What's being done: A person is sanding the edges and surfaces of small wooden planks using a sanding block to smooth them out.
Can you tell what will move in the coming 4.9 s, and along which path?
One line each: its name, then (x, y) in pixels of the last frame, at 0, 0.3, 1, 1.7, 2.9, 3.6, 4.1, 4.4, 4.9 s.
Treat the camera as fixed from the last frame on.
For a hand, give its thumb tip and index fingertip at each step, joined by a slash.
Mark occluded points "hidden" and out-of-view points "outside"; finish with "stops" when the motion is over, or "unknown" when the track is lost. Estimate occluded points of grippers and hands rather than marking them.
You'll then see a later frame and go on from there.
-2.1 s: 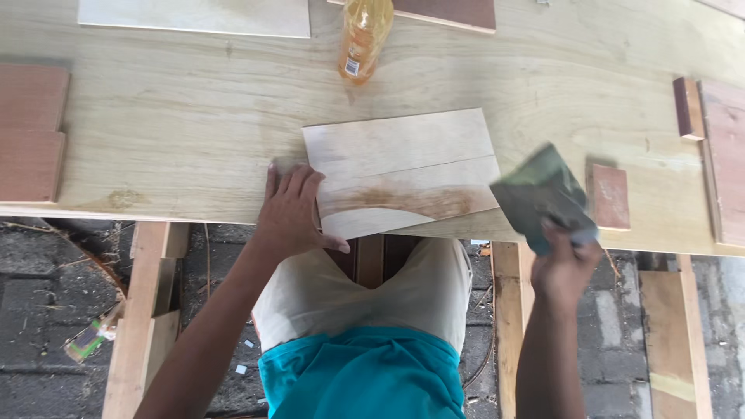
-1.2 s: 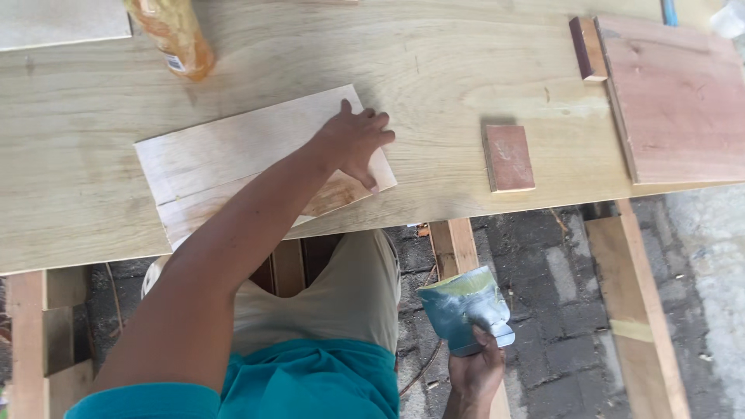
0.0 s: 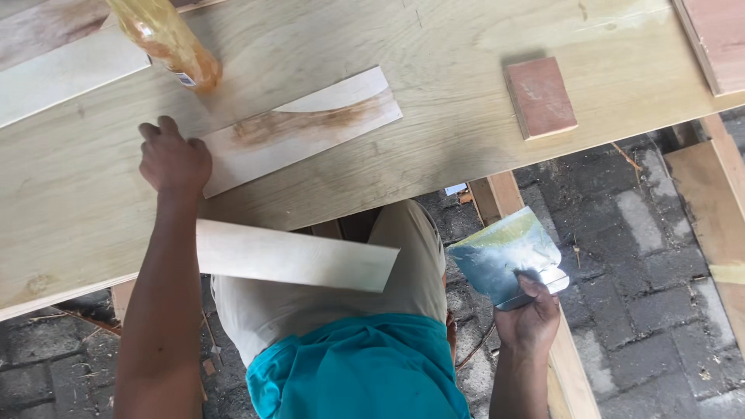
pale plank with brown streak: (296, 130) (299, 129) (299, 129) (299, 129) (292, 131) (251, 146) (248, 148) (248, 148) (255, 146)
plain pale plank: (285, 256) (285, 256) (284, 275) (286, 217) (269, 202) (269, 202) (263, 206) stops
metal scraper blade: (508, 258) (472, 269) (376, 267) (439, 189) (478, 206) (495, 220) (517, 235) (502, 232) (487, 222)
left hand: (188, 142)/(173, 131) (162, 145)/(161, 137) (197, 308)/(201, 292) (195, 243)/(213, 244) (214, 152)/(165, 138) (221, 160)/(180, 115) (304, 205)/(288, 113) (304, 202)/(286, 115) (305, 197)/(293, 115)
right hand: (523, 283)/(528, 275) (487, 283)/(484, 254) (392, 260)/(385, 259) (467, 191)/(451, 174) (487, 223)/(482, 175) (502, 236)/(502, 194) (520, 254)/(518, 212) (508, 249)/(503, 210) (494, 238)/(489, 204)

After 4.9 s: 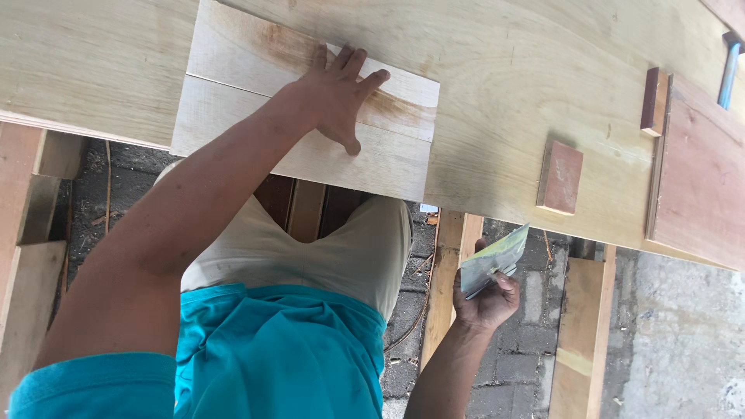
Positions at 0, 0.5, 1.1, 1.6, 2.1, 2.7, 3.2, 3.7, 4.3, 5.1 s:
plain pale plank: (303, 139) (301, 136) (294, 131) (290, 129) (291, 128) (289, 131) (282, 125) (277, 136) (300, 134) (295, 129)
metal scraper blade: (494, 260) (484, 182) (440, 92) (417, 92) (418, 98) (444, 108) (415, 136) (423, 228) (492, 123) (471, 101)
left hand: (353, 156)/(385, 71) (356, 156)/(384, 67) (356, 152)/(380, 60) (356, 152)/(379, 57) (352, 152)/(377, 58) (355, 152)/(376, 57) (357, 155)/(378, 57) (358, 155)/(372, 64) (354, 152)/(371, 58) (357, 151)/(374, 54)
right hand: (497, 276)/(499, 246) (490, 207)/(495, 189) (457, 125)/(432, 97) (434, 134)/(412, 91) (441, 128)/(412, 100) (459, 133)/(432, 105) (447, 157)/(413, 135) (457, 255)/(412, 218) (497, 146)/(477, 113) (499, 117)/(468, 98)

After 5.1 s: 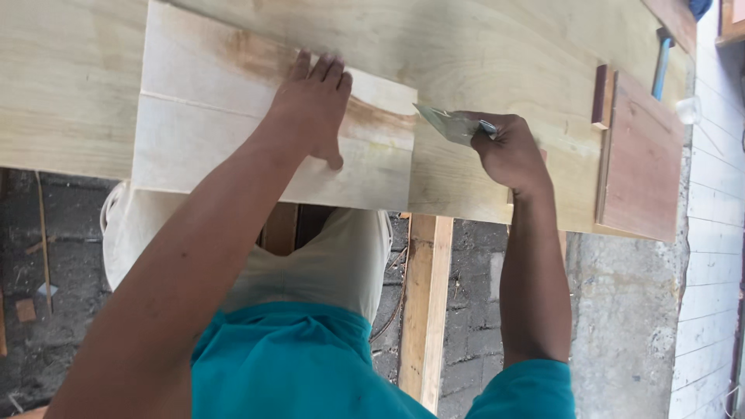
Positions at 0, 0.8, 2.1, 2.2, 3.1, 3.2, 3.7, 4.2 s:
pale plank with brown streak: (282, 79) (278, 81) (281, 88) (281, 88) (274, 91) (273, 92) (282, 91) (282, 91)
plain pale plank: (275, 158) (269, 157) (266, 151) (266, 152) (256, 156) (256, 155) (271, 165) (271, 165)
metal scraper blade: (452, 123) (380, 139) (405, 151) (379, 149) (385, 168) (382, 191) (375, 175) (262, 167)
left hand: (337, 172)/(349, 72) (335, 175)/(349, 73) (341, 171)/(359, 76) (347, 157)/(359, 75) (336, 174)/(347, 77) (333, 175)/(348, 81) (365, 90)/(345, 78) unknown
right hand: (479, 140)/(448, 121) (408, 161)/(374, 144) (404, 108)/(408, 172) (380, 155)/(388, 164) (412, 197)/(386, 172) (404, 223)/(382, 192) (372, 181)/(378, 213) (254, 165)/(267, 182)

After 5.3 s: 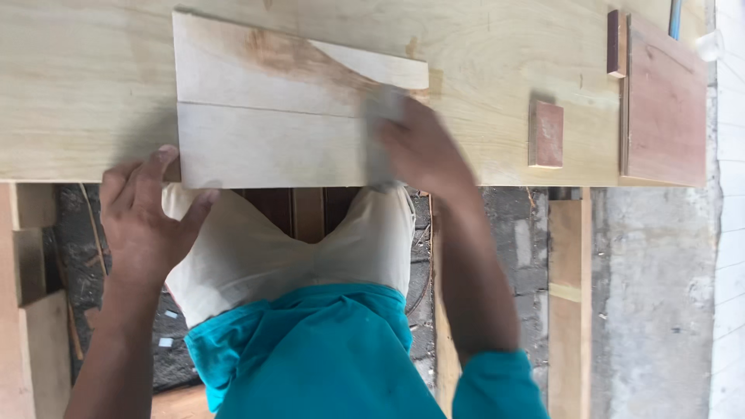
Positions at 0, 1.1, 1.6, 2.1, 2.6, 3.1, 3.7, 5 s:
metal scraper blade: (384, 134) (360, 114) (411, 114) (283, 125) (317, 157) (211, 177) (230, 90) (414, 218)
left hand: (216, 187)/(170, 154) (207, 185)/(175, 148) (206, 188)/(175, 152) (205, 189)/(174, 153) (208, 186)/(178, 159) (100, 237)/(64, 202) (171, 256)/(164, 237) (168, 103)/(161, 85)
right hand: (379, 129)/(379, 134) (324, 76)/(330, 81) (398, 87)/(410, 105) (287, 111)/(300, 111) (310, 150)/(333, 149) (220, 158)/(234, 159) (244, 112)/(264, 90) (438, 174)/(428, 167)

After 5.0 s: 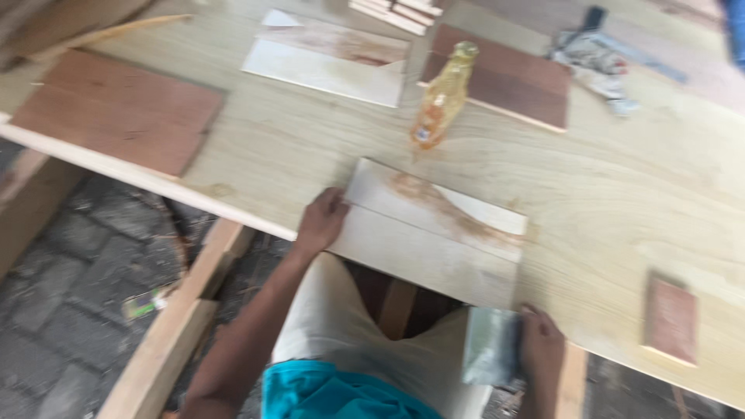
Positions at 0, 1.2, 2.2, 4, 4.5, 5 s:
pale plank with brown streak: (438, 212) (679, 163) stops
plain pale plank: (421, 256) (711, 199) stops
metal scraper blade: (492, 347) outside (494, 8) outside hidden hidden
bottle of amber liquid: (443, 98) (443, 98) (443, 98) outside hidden hidden
left hand: (346, 203)/(347, 194) (586, 227)/(587, 232) (326, 181)/(311, 167) (298, 184)/(298, 169) (306, 206)/(311, 197) (105, 194)/(80, 176)
right hand: (527, 315)/(519, 307) outside (503, 52)/(489, 12) outside unknown

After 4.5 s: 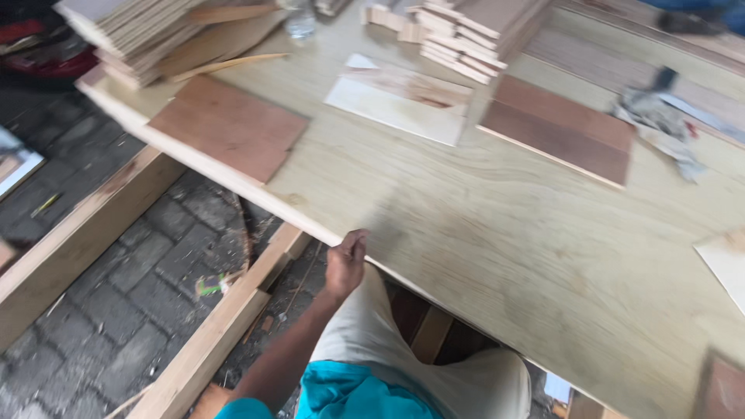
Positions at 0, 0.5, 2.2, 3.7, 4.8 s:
reddish-brown plank with pencil mark: (216, 144) (216, 144) (456, 273) (448, 273) (443, 283)
left hand: (362, 243)/(368, 235) (207, 211)/(193, 195) (221, 114)/(221, 109) (372, 253)/(368, 244) (363, 204)/(350, 176)

